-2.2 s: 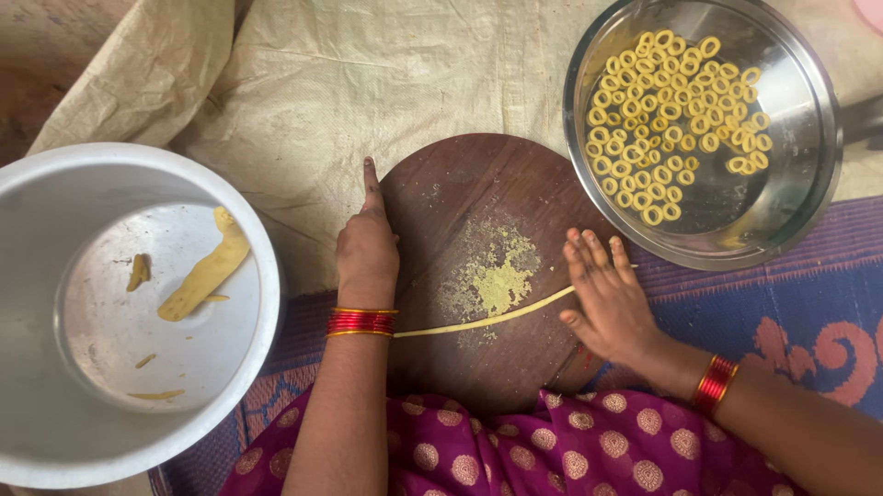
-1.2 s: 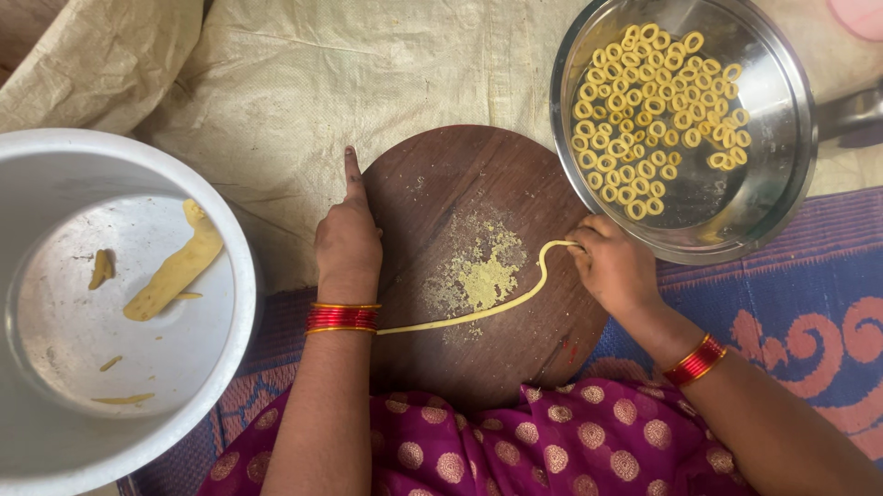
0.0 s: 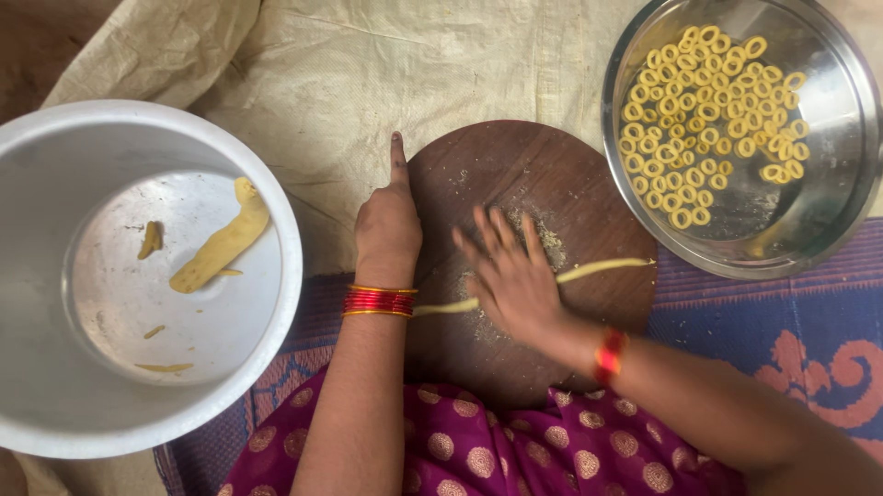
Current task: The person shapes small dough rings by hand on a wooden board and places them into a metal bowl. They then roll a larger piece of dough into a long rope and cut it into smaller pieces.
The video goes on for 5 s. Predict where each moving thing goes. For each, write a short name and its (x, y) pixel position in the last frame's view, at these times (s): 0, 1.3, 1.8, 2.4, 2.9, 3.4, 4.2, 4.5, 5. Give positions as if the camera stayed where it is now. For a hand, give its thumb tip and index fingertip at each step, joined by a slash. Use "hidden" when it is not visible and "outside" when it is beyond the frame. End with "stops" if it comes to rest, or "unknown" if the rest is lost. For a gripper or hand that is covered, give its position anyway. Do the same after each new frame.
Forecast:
yellow dough rope: (560, 278) (546, 299) (529, 270) (527, 257) (524, 278) (531, 281) (517, 293) (505, 233) (534, 270)
left hand: (400, 215)/(385, 132) (424, 175)/(368, 135) (419, 149)/(361, 120) (410, 135)/(355, 123) (410, 129)/(358, 117) (446, 187)/(421, 159) (438, 218)/(422, 177) (436, 221)/(420, 175) (449, 219)/(429, 197)
right hand: (465, 279)/(461, 226) (461, 352)/(458, 284) (420, 296)/(424, 233) (409, 269)/(409, 206) (391, 285)/(398, 234) (431, 343)/(426, 284) (507, 317)/(513, 248) (494, 190)/(509, 129) (573, 234)/(566, 210)

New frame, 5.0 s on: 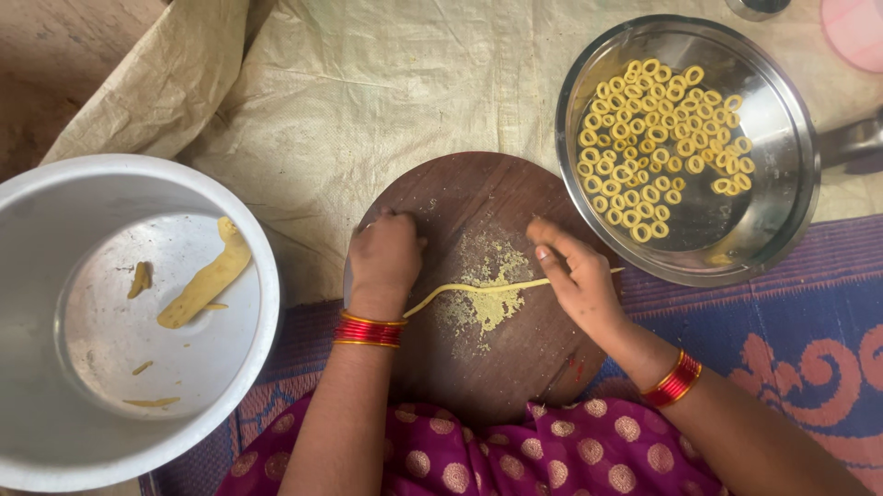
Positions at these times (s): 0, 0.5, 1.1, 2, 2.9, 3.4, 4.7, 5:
yellow dough rope: (504, 288) (502, 288) (477, 279) (430, 303) (489, 296) (481, 297) (496, 284) (498, 303)
left hand: (422, 246)/(403, 227) (486, 293)/(490, 283) (485, 278)/(480, 273) (461, 278)/(468, 279) (432, 301)/(435, 293) (381, 281)/(384, 275) (374, 221)/(363, 240) (376, 232)/(372, 220)
right hand: (535, 251)/(530, 229) (501, 293)/(503, 283) (532, 268)/(530, 260) (503, 275)/(468, 235) (527, 295)/(514, 285) (532, 297)/(521, 264) (390, 295)/(393, 239) (419, 355)/(413, 297)

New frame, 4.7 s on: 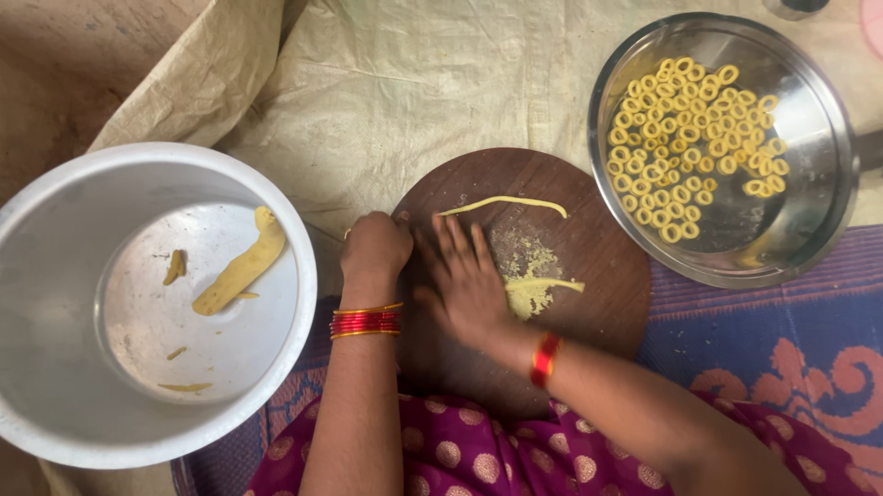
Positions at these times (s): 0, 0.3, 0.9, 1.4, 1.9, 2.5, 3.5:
yellow dough rope: (524, 282) (527, 302) (512, 294) (511, 265) (515, 317) (524, 325) (525, 300)
left hand: (403, 214)/(389, 232) (403, 225)/(399, 212) (396, 221)/(393, 215) (396, 228)/(391, 208) (394, 230)/(393, 208) (395, 225)/(391, 214) (397, 217)/(397, 224)
right hand: (416, 289)/(421, 232) (444, 350)/(440, 291) (471, 301)/(473, 243) (461, 240)/(467, 184) (527, 300)/(526, 250) (538, 334)/(535, 275) (437, 315)/(441, 259)

